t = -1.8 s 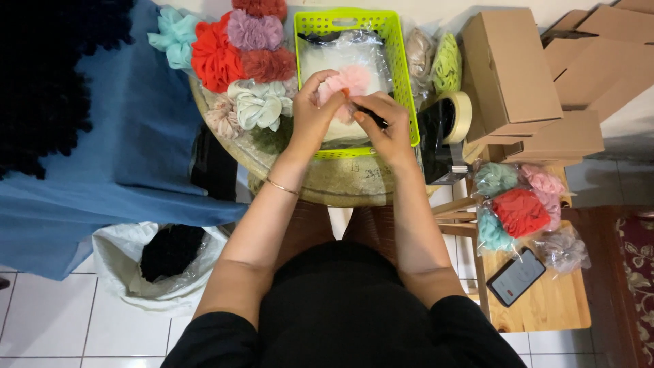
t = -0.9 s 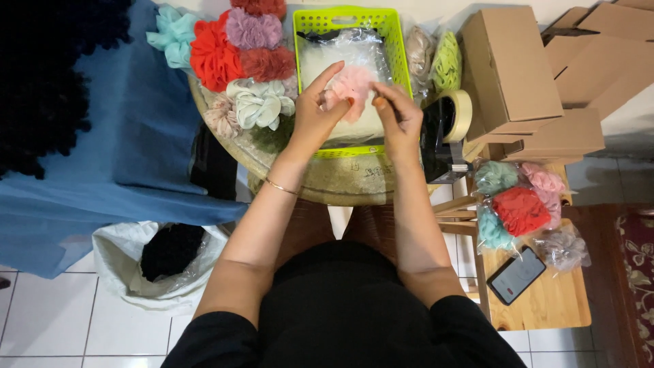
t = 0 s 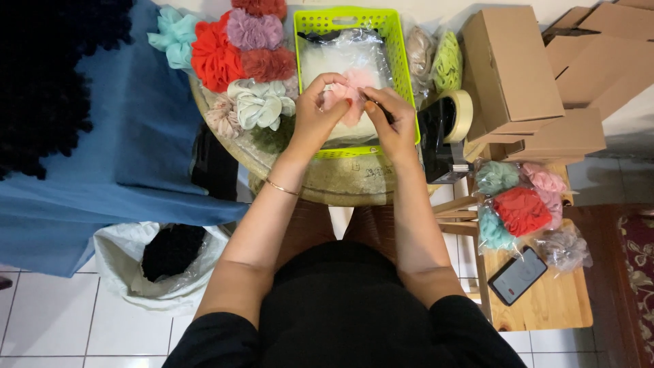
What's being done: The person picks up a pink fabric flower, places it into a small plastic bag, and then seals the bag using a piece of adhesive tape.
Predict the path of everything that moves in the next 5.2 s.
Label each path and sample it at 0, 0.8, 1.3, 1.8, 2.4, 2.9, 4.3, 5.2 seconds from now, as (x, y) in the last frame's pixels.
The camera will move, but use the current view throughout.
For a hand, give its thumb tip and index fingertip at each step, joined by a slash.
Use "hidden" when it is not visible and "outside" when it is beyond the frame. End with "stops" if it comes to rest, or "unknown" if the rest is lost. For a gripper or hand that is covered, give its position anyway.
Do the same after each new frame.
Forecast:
black thread snips: (381, 108) (378, 108) (389, 107) (383, 116) (385, 113) hidden (388, 112) (370, 120)
left hand: (348, 104)/(345, 83) (346, 109)/(345, 92) (350, 105)/(346, 65) (347, 97)/(342, 62) (354, 98)/(342, 55) (353, 109)/(345, 59) (345, 91)/(336, 59) (344, 90)/(335, 58)
right hand: (366, 102)/(362, 91) (363, 98)/(359, 90) (374, 101)/(371, 84) (366, 112)/(358, 99) (371, 112)/(366, 98) (384, 101)/(382, 81) (374, 107)/(370, 94) (349, 119)/(345, 101)

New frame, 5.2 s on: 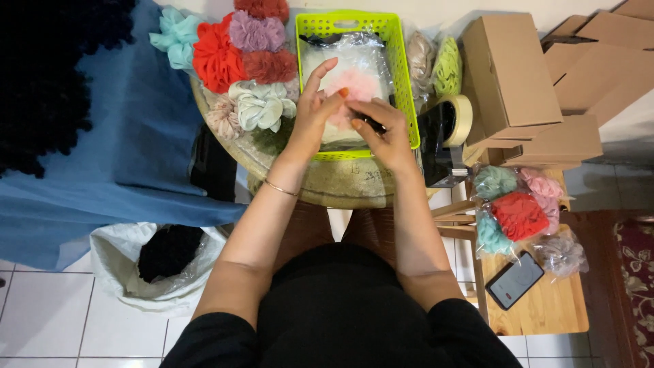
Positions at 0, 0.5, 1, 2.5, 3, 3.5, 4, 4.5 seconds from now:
black thread snips: (371, 123) (389, 114) hidden (368, 126) (378, 114) (373, 119) (372, 122) (371, 124)
right hand: (351, 121)/(347, 103) (374, 108)/(371, 95) (384, 101)/(385, 85) (350, 125)/(347, 113) (362, 110)/(360, 99) (354, 117)/(352, 103) (379, 114)/(375, 93) (352, 125)/(347, 107)

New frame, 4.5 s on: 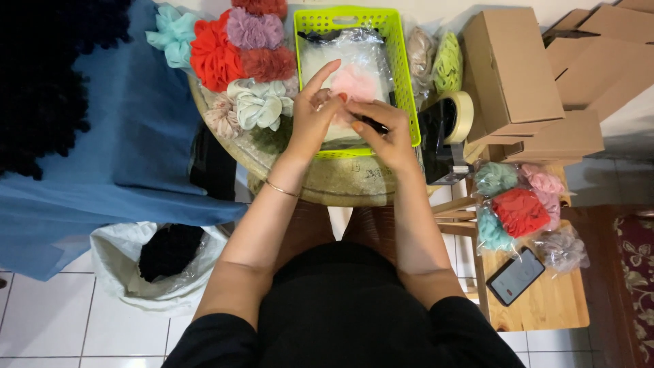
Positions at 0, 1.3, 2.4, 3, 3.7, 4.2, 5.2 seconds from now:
black thread snips: (372, 123) (377, 116) (374, 114) (371, 121) (386, 116) (388, 113) (377, 110)
left hand: (344, 96)/(340, 61) (350, 110)/(345, 63) (347, 102)/(344, 63) (343, 94)/(346, 64) (349, 103)/(344, 67) (355, 103)/(344, 63) (359, 107)/(353, 74)
right hand: (352, 123)/(347, 105) (359, 112)/(359, 97) (359, 111)/(353, 97) (350, 118)/(346, 102) (369, 106)/(365, 101) (373, 108)/(369, 93) (367, 103)/(368, 90)

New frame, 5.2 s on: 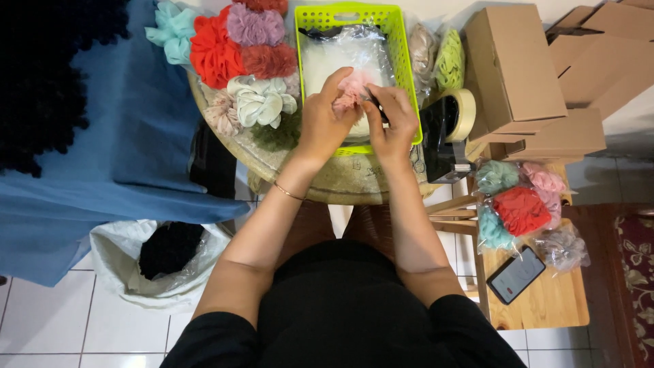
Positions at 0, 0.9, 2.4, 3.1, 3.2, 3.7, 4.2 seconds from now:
pink fabric flower: (354, 90) (353, 93) (322, 49) (412, 125) (427, 113) (431, 126) (426, 136)
black thread snips: (378, 107) (397, 94) (359, 182) (373, 167) stops
left hand: (360, 105)/(354, 71) (353, 108)/(350, 70) (317, 54)/(296, 15) (389, 131)/(383, 81) (377, 102)/(380, 51) (312, 34)/(303, 20) (307, 38)/(303, 28)
right hand: (369, 101)/(369, 87) (394, 92)/(394, 80) (353, 187)/(345, 172) (414, 146)/(433, 114) (432, 128)/(461, 97) (444, 139)/(459, 106) (439, 145)/(452, 114)

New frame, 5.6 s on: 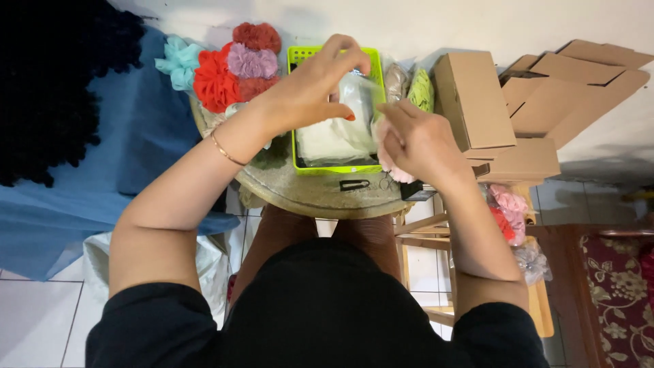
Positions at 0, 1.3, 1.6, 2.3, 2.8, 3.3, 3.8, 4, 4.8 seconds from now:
pink fabric flower: (389, 151) (386, 134) (353, 108) (350, 155) (357, 153) (364, 167) (363, 145) (362, 144) (351, 122)
small clear plastic bag: (360, 107) (381, 119) (344, 93) (364, 153) (370, 164) (378, 164) (375, 148) (369, 137) (364, 139)
left hand: (349, 117)/(362, 80) (368, 125)/(373, 107) (358, 121)/(365, 93) (349, 168)/(353, 114) (346, 146)/(356, 157) (331, 131)/(346, 141) (310, 115)/(356, 109) (298, 118)/(341, 103) (351, 133)/(348, 131)
right hand: (393, 130)/(378, 106) (372, 127)/(377, 116) (380, 114)/(381, 106) (358, 157)/(363, 124) (372, 162)/(380, 138) (381, 187)/(380, 177) (363, 164)/(366, 148) (354, 163)/(361, 154) (334, 161)/(334, 132)

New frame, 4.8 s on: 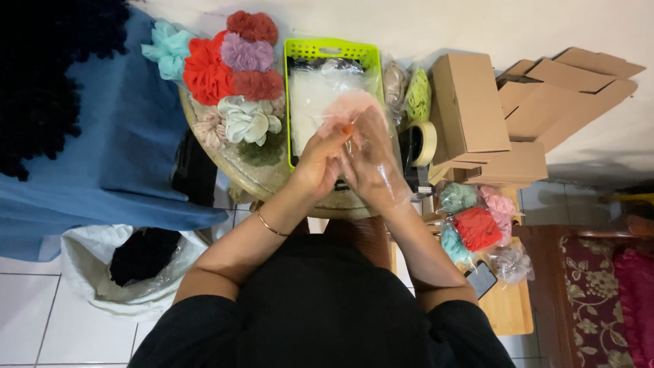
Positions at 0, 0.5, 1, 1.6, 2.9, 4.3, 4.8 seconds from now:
pink fabric flower: (352, 118) (349, 125) (349, 123) (349, 121) (354, 143) (347, 199) (327, 253)
small clear plastic bag: (364, 135) (355, 138) (358, 134) (357, 134) (359, 163) (350, 190) (331, 250)
left hand: (351, 129)/(348, 126) (340, 123)/(347, 123) (351, 127)/(353, 125) (348, 136)/(347, 131) (342, 127)/(359, 136) (348, 169)/(351, 160) (326, 224)/(331, 213)
right hand: (333, 157)/(334, 127) (331, 162)/(336, 144) (347, 153)/(351, 140) (359, 158)/(359, 135) (378, 163)/(387, 143) (371, 168)/(377, 162) (346, 229)/(350, 213)

